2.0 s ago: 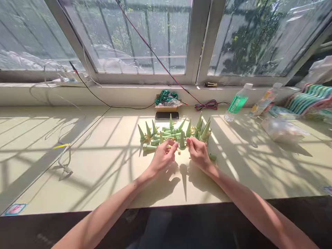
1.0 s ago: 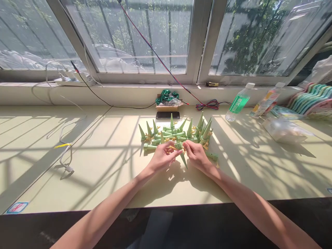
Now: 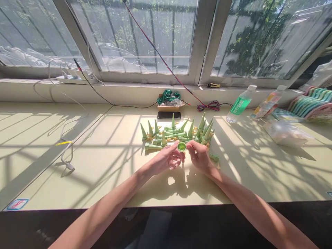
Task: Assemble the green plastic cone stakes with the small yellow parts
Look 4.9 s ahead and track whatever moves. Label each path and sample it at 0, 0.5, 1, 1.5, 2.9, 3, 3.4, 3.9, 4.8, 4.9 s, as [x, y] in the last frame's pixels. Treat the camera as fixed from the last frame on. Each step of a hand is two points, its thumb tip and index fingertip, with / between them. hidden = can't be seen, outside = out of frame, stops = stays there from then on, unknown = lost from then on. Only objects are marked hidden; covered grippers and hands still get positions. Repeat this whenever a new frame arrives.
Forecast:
left hand: [180, 142]/[183, 159] [186, 152]/[185, 154] [185, 154]/[186, 148] [184, 148]/[182, 149] [181, 143]/[182, 159] [181, 143]/[183, 158] [184, 150]/[180, 149] [180, 141]/[180, 149] [185, 150]/[181, 149] [185, 151]/[182, 149]

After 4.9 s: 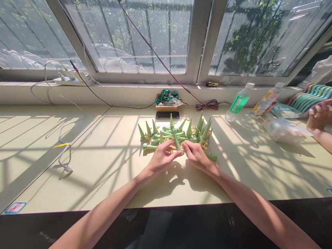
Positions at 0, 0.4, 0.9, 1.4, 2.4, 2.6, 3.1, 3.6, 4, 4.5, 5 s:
green plastic cone stake: [177, 145] [178, 147] [181, 143] [180, 154] [179, 148] [179, 145] [177, 147] [178, 145] [179, 146] [180, 149] [181, 152]
small yellow valve screw: [182, 146] [183, 143] [186, 140] [183, 144] hidden hidden [181, 145] stops
left hand: [183, 151]/[180, 149] [180, 151]/[181, 148] [177, 141]/[176, 143] [182, 148]/[175, 156] [177, 149]/[181, 147] [178, 146]/[177, 143] [181, 147]/[179, 154] [182, 152]/[184, 147] [180, 150]/[182, 145] [181, 147]/[179, 151] [182, 149]/[178, 152]
right hand: [182, 144]/[189, 153] [181, 143]/[189, 153] [187, 140]/[191, 149] [184, 144]/[189, 152] [181, 142]/[187, 154] [183, 141]/[189, 151] [182, 145]/[189, 153] [181, 143]/[187, 153] [181, 141]/[186, 153] [185, 143]/[190, 152] [185, 143]/[191, 152]

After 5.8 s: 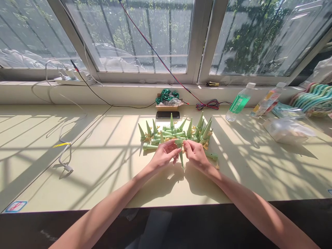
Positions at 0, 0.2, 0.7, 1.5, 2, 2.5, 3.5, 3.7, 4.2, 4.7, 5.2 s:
green plastic cone stake: [181, 152] [180, 152] [178, 154] [175, 160] [175, 159] [175, 154] [174, 159] stops
small yellow valve screw: [183, 143] [183, 143] hidden hidden hidden [189, 139] [178, 146] [178, 146] [178, 145] [179, 145] [184, 137]
left hand: [183, 149]/[180, 148] [183, 149]/[179, 149] [180, 147]/[182, 143] [181, 150]/[185, 151] [182, 150]/[186, 151] [181, 150]/[178, 148] [175, 146]/[176, 146] stops
right hand: [184, 141]/[188, 153] [183, 142]/[188, 152] [181, 144]/[188, 154] [181, 147]/[186, 157] [180, 147]/[185, 158] [190, 136]/[192, 146] [182, 150]/[178, 148] [182, 150]/[178, 149] [183, 150]/[177, 148] [183, 147]/[179, 147] [186, 140]/[182, 138]

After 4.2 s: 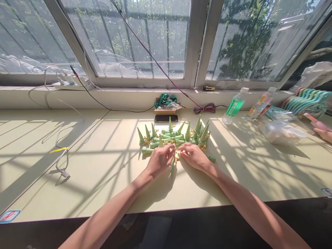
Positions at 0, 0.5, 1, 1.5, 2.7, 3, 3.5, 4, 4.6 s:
small yellow valve screw: [177, 149] [177, 148] [182, 141] [177, 147] [176, 147] [176, 148] [177, 148] [179, 146] [180, 145]
right hand: [182, 153]/[176, 152] [182, 150]/[178, 150] [185, 143]/[181, 142] [182, 148]/[178, 145] [179, 149]/[176, 149] [179, 150]/[177, 151] [180, 150]/[178, 151] [181, 147]/[180, 148] [182, 146]/[181, 147]

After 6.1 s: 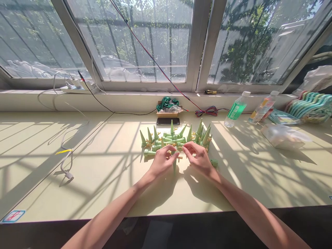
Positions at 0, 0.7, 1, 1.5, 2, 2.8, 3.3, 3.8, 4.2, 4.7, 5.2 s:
green plastic cone stake: [174, 164] [174, 160] [173, 160] [176, 159] [177, 162] [183, 163] [188, 173] [187, 169] [176, 152] [174, 156] [174, 156]
small yellow valve screw: [182, 148] [184, 144] [183, 147] [184, 146] [185, 146] [186, 145] stops
left hand: [180, 152]/[177, 154] [177, 146]/[173, 148] [177, 148]/[175, 148] [180, 151]/[179, 148] [181, 158]/[180, 154] [183, 159]/[180, 155] [188, 172]/[190, 163] [187, 175]/[194, 169] [182, 152]/[181, 153] [176, 145]/[176, 144] [181, 151]/[177, 145]
right hand: [183, 148]/[182, 150] [186, 147]/[184, 148] [184, 149]/[183, 149] [186, 147]/[185, 148] [186, 147]/[185, 148] [187, 147]/[186, 148] [187, 147]/[186, 149] [188, 146]/[187, 148] stops

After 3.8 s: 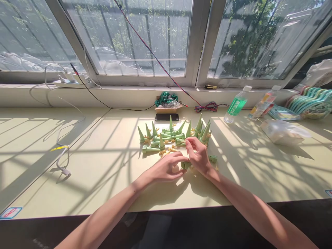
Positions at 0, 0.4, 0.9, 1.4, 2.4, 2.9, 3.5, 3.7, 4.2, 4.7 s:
green plastic cone stake: [185, 165] [175, 149] [173, 153] [173, 152] [173, 156] stops
small yellow valve screw: [186, 140] [187, 139] [187, 139] [186, 140] [181, 145] [179, 148] stops
left hand: [186, 171]/[193, 165] [180, 148]/[180, 149] [175, 141]/[175, 140] [179, 147]/[176, 141] [181, 151]/[175, 149] [181, 151]/[175, 149] [182, 152]/[175, 149] [182, 152]/[175, 148] [183, 153]/[175, 149] [182, 153]/[176, 151]
right hand: [187, 142]/[185, 144] [188, 140]/[187, 142] [188, 141]/[186, 143] [187, 141]/[186, 143] [184, 145]/[183, 148] [183, 147]/[182, 149] [180, 150]/[179, 150] [179, 151]/[179, 150] [181, 151]/[179, 151] [180, 152]/[179, 154]

